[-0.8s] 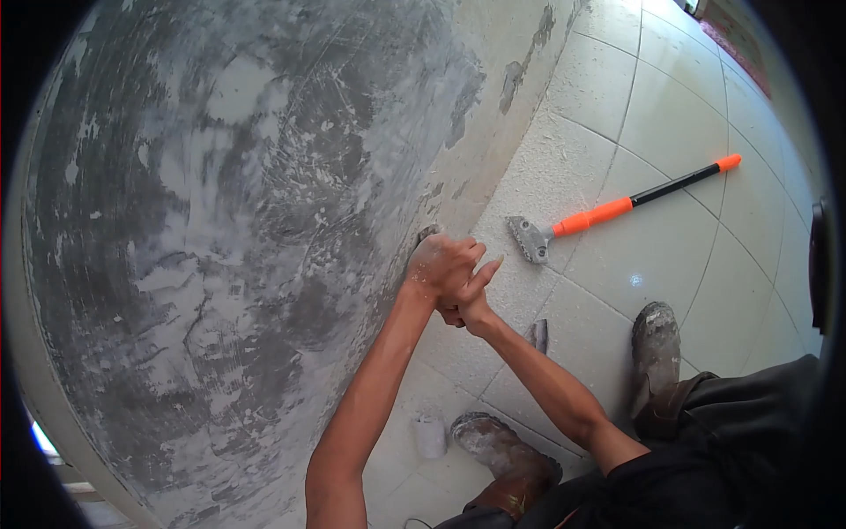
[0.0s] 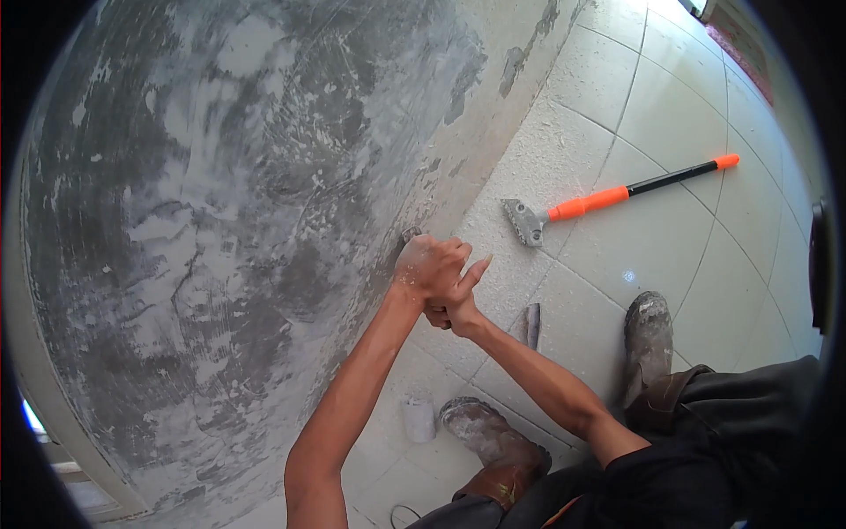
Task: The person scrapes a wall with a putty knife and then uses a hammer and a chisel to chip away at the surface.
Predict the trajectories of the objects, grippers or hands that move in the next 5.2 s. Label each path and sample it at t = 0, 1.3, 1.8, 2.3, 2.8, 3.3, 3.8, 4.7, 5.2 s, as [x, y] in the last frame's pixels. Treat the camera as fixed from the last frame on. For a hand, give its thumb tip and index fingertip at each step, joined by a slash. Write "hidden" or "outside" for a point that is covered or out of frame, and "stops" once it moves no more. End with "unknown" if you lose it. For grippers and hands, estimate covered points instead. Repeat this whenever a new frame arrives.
metal putty knife: [411, 237] [415, 231] [419, 223] [418, 232] [423, 216] [421, 229] [419, 243] [429, 209] [415, 244]
left hand: [481, 266]/[452, 265] [484, 256]/[459, 256] [482, 247]/[458, 247] [484, 253]/[461, 256] [491, 242]/[461, 244] [515, 218]/[483, 219] [489, 295]/[464, 281] [494, 246]/[468, 243] [472, 309]/[465, 291]
right hand: [443, 262]/[428, 289] [440, 263]/[443, 289] [446, 245]/[437, 276] [446, 259]/[447, 292] [446, 245]/[444, 270] [480, 215]/[456, 248] [440, 296]/[435, 285] [448, 258]/[435, 264] [423, 292]/[423, 282]

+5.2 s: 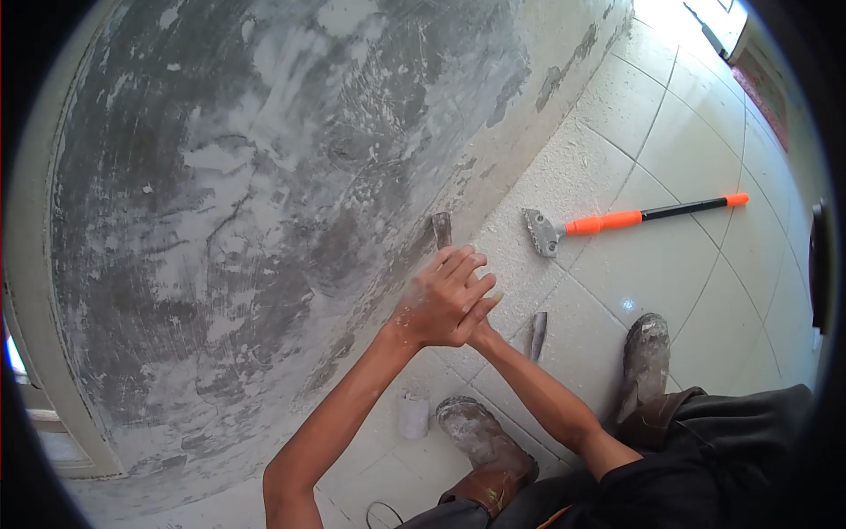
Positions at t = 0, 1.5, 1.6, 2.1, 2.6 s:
left hand: [492, 303]/[487, 285] [421, 310]/[419, 314] [420, 309]/[419, 312] [408, 305]/[414, 305] [409, 312]/[408, 315]
right hand: [442, 283]/[443, 274] [457, 248]/[429, 256] [455, 252]/[427, 264] [454, 251]/[426, 264] [464, 236]/[439, 245]

